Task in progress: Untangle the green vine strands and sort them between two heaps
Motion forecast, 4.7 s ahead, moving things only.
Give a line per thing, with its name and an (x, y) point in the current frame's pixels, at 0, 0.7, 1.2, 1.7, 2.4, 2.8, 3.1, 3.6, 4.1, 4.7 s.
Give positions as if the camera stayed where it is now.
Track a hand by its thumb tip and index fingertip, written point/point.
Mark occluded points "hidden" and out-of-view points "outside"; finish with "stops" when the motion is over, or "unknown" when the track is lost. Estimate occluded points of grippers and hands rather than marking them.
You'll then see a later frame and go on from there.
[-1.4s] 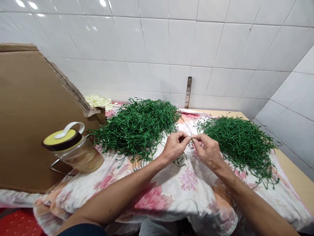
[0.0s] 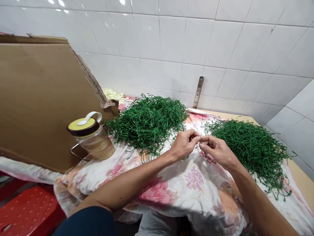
left hand: (201, 138)/(200, 141) (202, 141)/(201, 143) (202, 141)/(198, 145) (203, 139)/(198, 146) (202, 139)/(197, 146) (203, 140)/(196, 145) (194, 147)/(193, 149) (203, 139)/(197, 144) (202, 139)/(197, 142) (200, 129)/(199, 132)
right hand: (200, 145)/(198, 142) (201, 144)/(203, 148) (201, 144)/(200, 144) (200, 145)/(199, 145) (202, 143)/(200, 147) (203, 143)/(202, 146) (204, 144)/(203, 147) (208, 138)/(206, 134) (202, 141)/(202, 146) (227, 132)/(228, 125)

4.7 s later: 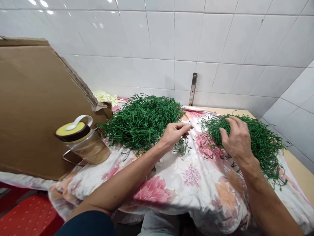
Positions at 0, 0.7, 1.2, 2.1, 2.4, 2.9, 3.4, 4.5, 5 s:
small bunch of green vine strands: (182, 146) (190, 151) (198, 151) (195, 152) (197, 154) (196, 154) (195, 155) (185, 152) (189, 144)
left hand: (193, 126)/(193, 129) (198, 133)/(199, 132) (201, 143)/(197, 146) (193, 141)/(196, 141) (200, 142)/(200, 141) (198, 144)/(196, 144) (196, 142)/(195, 142) (188, 143)/(195, 143) (198, 140)/(194, 141)
right hand: (221, 127)/(222, 120) (196, 138)/(198, 142) (202, 132)/(200, 137) (202, 135)/(200, 137) (202, 135)/(202, 136) (200, 139)/(199, 139) (200, 140)/(199, 137) (199, 140)/(199, 142) (202, 139)/(200, 140)

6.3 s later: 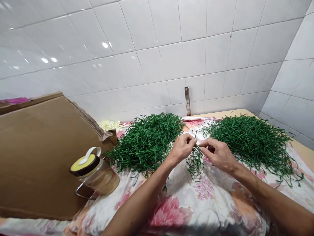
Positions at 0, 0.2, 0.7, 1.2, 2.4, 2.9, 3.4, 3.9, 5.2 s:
small bunch of green vine strands: (195, 161) (193, 157) (190, 154) (191, 149) (182, 140) (189, 136) (192, 134) (191, 140) (190, 143)
left hand: (196, 140)/(194, 145) (196, 138)/(193, 142) (199, 141)/(195, 143) (199, 135)/(192, 137) (192, 123)/(187, 128) (192, 125)/(194, 127) (194, 127)/(194, 129) (192, 127)/(191, 131) (194, 127)/(192, 133)
right hand: (201, 148)/(200, 149) (202, 147)/(201, 149) (205, 139)/(201, 139) (205, 133)/(203, 135) (197, 123)/(198, 125) (203, 122)/(196, 126) (197, 125)/(200, 134) (197, 126)/(198, 130) (211, 117)/(211, 120)

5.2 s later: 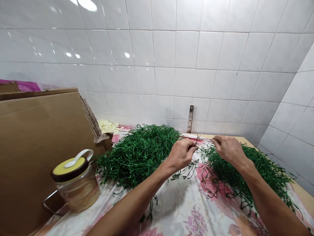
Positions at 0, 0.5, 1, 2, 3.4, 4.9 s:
small bunch of green vine strands: (190, 165) (189, 169) (185, 168) (181, 164) (193, 155) (196, 156)
left hand: (197, 148)/(194, 154) (195, 146)/(195, 151) (193, 145)/(192, 150) (190, 145)/(187, 149) (193, 139)/(191, 139) (198, 143)/(193, 150)
right hand: (214, 140)/(213, 143) (199, 146)/(196, 143) (196, 144)/(198, 149) (205, 153)/(204, 158) (196, 147)/(198, 149) (203, 146)/(203, 147)

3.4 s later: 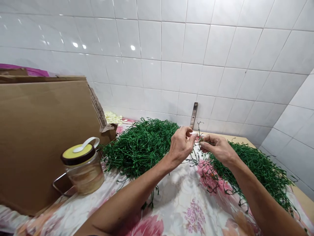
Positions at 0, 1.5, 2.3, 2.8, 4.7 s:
small bunch of green vine strands: (195, 151) (199, 152) (197, 158) (194, 149) (190, 156)
left hand: (197, 135)/(195, 135) (202, 138)/(196, 146) (206, 138)/(200, 148) (203, 137)/(197, 143) (197, 134)/(195, 143)
right hand: (199, 143)/(201, 145) (206, 143)/(206, 144) (203, 147)/(205, 154) (200, 154)/(204, 156) (196, 145)/(200, 153)

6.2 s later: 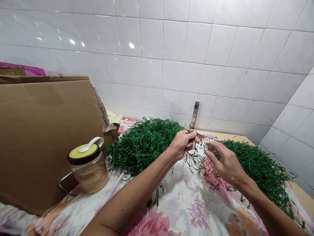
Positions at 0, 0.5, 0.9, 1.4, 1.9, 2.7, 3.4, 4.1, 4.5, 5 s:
small bunch of green vine strands: (194, 157) (198, 160) (197, 149) (194, 151) (188, 153) (193, 159) (191, 157) (195, 156) (196, 151) (197, 151)
left hand: (199, 132)/(198, 137) (204, 136)/(201, 143) (204, 136)/(199, 138) (200, 132)/(200, 140) (194, 128)/(194, 137) (206, 135)/(203, 144) (203, 135)/(200, 145) (205, 139)/(195, 149) (198, 130)/(194, 144) (201, 131)/(194, 144)
right hand: (207, 152)/(204, 145) (206, 146)/(206, 150) (202, 147)/(202, 154) (200, 148)/(200, 155) (198, 156)/(197, 160) (215, 151)/(212, 148) (204, 149)/(207, 158) (200, 160)/(205, 169) (213, 148)/(209, 155) (224, 149)/(222, 143)

